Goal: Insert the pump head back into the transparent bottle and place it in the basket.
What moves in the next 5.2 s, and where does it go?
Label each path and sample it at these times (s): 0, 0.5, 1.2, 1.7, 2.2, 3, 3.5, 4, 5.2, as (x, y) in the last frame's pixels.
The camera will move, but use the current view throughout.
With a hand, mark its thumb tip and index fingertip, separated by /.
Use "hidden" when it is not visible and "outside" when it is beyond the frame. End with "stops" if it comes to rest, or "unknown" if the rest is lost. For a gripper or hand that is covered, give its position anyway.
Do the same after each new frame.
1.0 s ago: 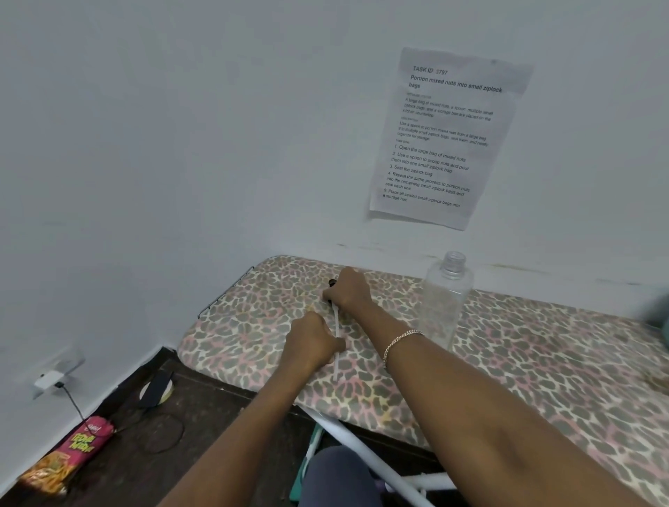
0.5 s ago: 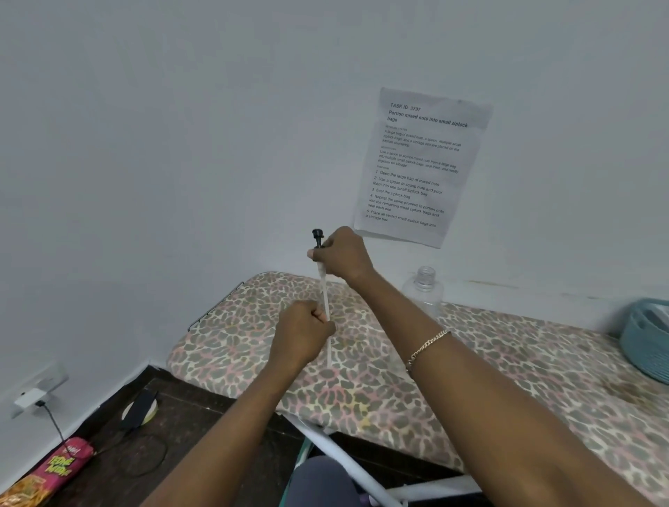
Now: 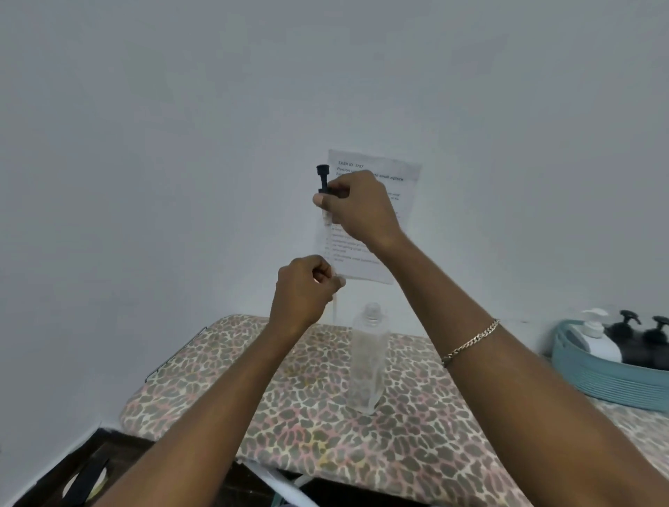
black pump head with tube: (326, 204) (373, 182) (367, 242) (372, 272) (368, 293) (372, 298) (373, 299) (372, 299) (411, 303)
transparent plastic bottle: (368, 361) (368, 361) (368, 361) (368, 361) (370, 361) (371, 360) (370, 361) (370, 362) (410, 369)
left hand: (341, 276)/(332, 281) (382, 260)/(372, 263) (375, 299)/(366, 304) (381, 309)/(370, 308) (372, 310)/(364, 308) (386, 334)/(368, 312) (387, 336)/(366, 317) (396, 353)/(364, 322) (429, 358)/(408, 316)
right hand: (319, 197)/(333, 207) (367, 175)/(370, 178) (364, 241)/(364, 239) (370, 277)/(368, 271) (367, 301)/(365, 291) (377, 306)/(367, 293) (367, 314)/(376, 303) (374, 312)/(369, 298) (400, 325)/(412, 310)

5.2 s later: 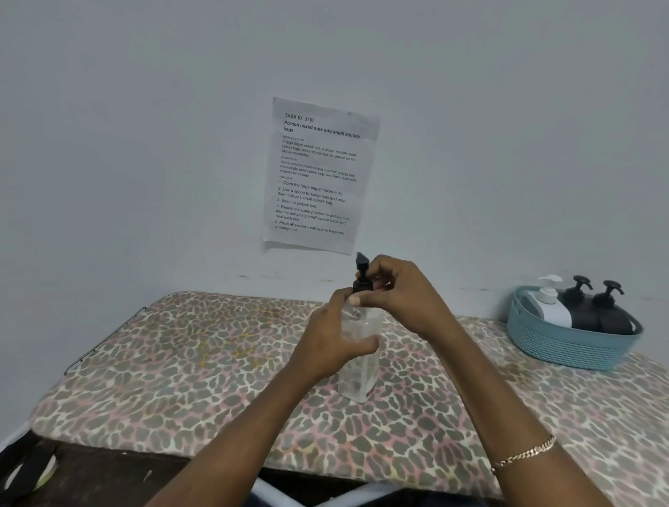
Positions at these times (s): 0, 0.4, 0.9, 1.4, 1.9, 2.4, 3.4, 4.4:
black pump head with tube: (362, 278) (369, 280) (370, 281) (370, 282) (371, 282) (372, 282) (446, 255) (515, 249)
transparent plastic bottle: (360, 350) (363, 351) (363, 352) (363, 352) (363, 351) (364, 351) (428, 323) (504, 299)
left hand: (382, 336)/(361, 291) (384, 338)/(364, 293) (384, 339)/(365, 293) (383, 339)/(364, 295) (383, 339)/(364, 295) (384, 342)/(367, 301) (446, 329)/(426, 272) (524, 304)/(491, 265)
right hand: (350, 303)/(363, 286) (366, 297)/(363, 277) (365, 299)/(360, 278) (367, 301)/(355, 278) (365, 302)/(363, 283) (363, 296)/(365, 279) (437, 267)/(438, 260) (514, 259)/(511, 252)

